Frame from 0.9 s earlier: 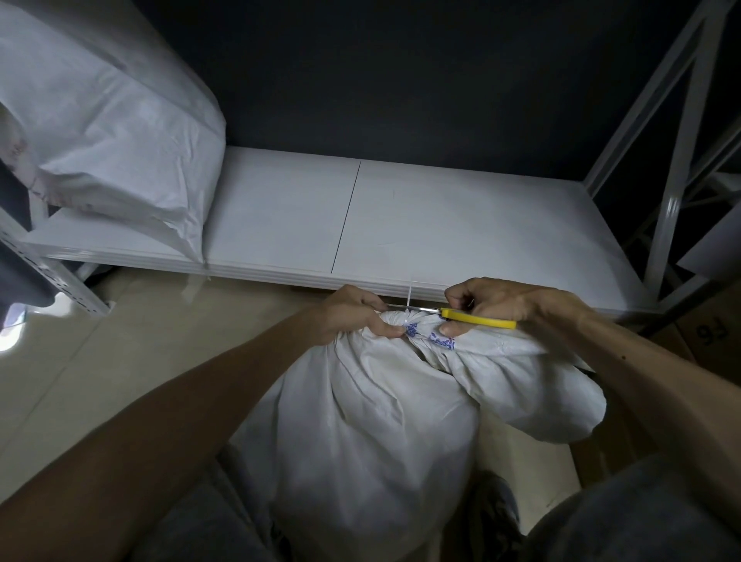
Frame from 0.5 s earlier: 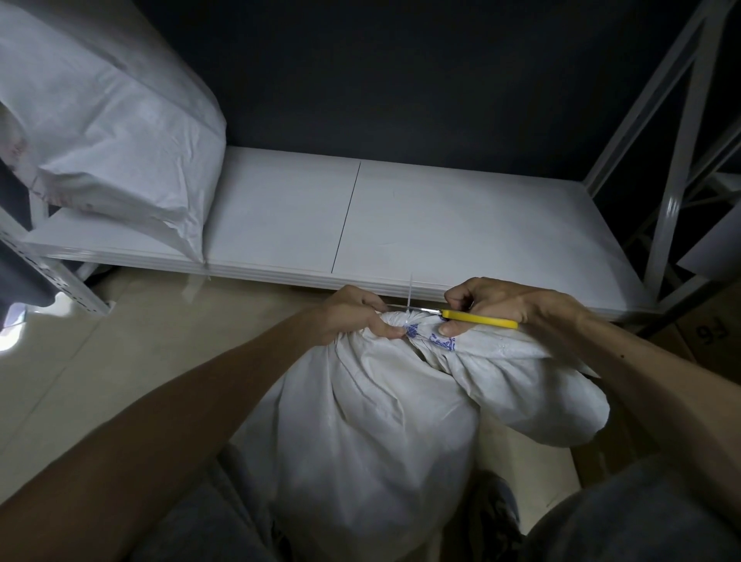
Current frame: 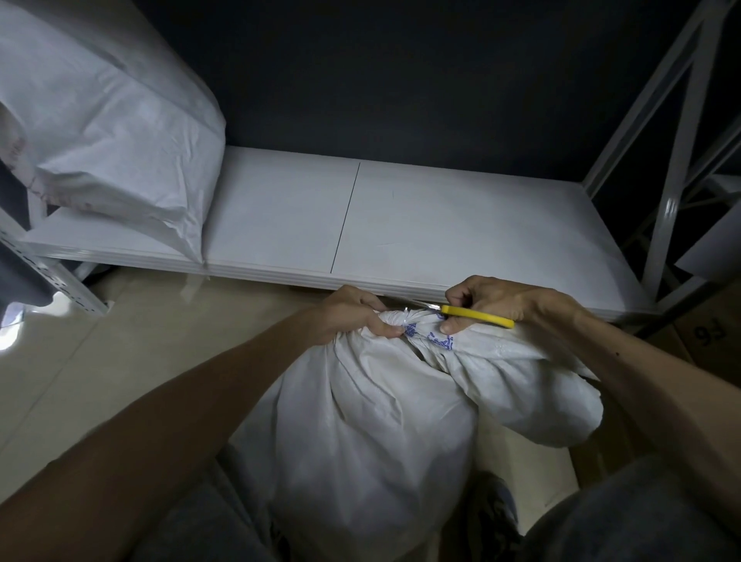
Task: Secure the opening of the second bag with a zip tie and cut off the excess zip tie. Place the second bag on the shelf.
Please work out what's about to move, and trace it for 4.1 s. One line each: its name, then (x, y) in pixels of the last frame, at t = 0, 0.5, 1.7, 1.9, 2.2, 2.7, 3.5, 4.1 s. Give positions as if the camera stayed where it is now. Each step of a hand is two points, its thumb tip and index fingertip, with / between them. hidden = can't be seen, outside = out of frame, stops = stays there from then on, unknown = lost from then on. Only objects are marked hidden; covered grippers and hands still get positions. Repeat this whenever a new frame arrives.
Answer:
white woven sack with blue print: (382, 423) (384, 406) (399, 376) (399, 377) (396, 388) (406, 416) (316, 405) (260, 324)
yellow-handled scissors: (449, 311) (455, 259) (447, 265) stops
left hand: (400, 331)/(390, 312) (405, 315)/(390, 298) (418, 306)/(407, 295) (418, 306)/(407, 294) (418, 310)/(405, 296) (430, 320)/(402, 326) (307, 173)/(271, 196) outside/(218, 40)
right hand: (439, 333)/(470, 313) (454, 251)/(458, 268) (446, 260)/(459, 266) (450, 259)/(456, 267) (456, 255)/(452, 260) (470, 273)/(464, 279) (320, 311)/(324, 266) (266, 148)/(276, 153)

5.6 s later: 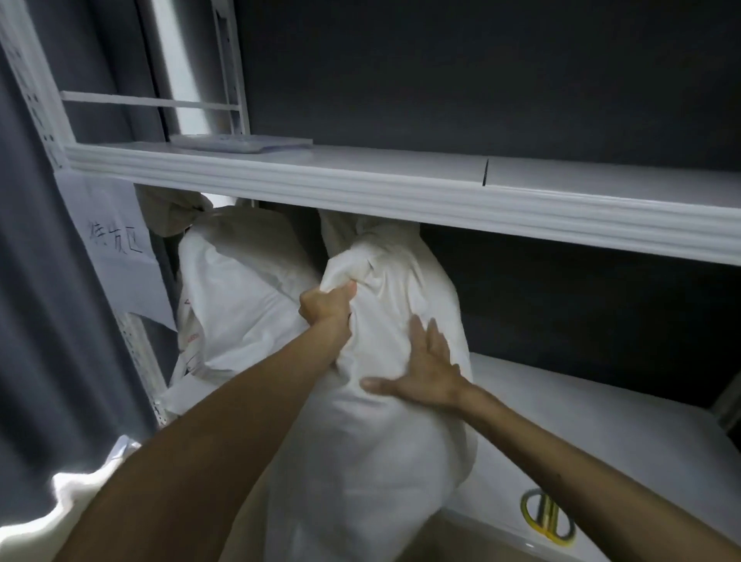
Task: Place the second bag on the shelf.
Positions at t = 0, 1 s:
white woven sack with blue print: (376, 394) (402, 360)
left hand: (359, 285)/(342, 292) (376, 372)/(351, 324)
right hand: (364, 377)/(417, 318) (405, 401)/(445, 359)

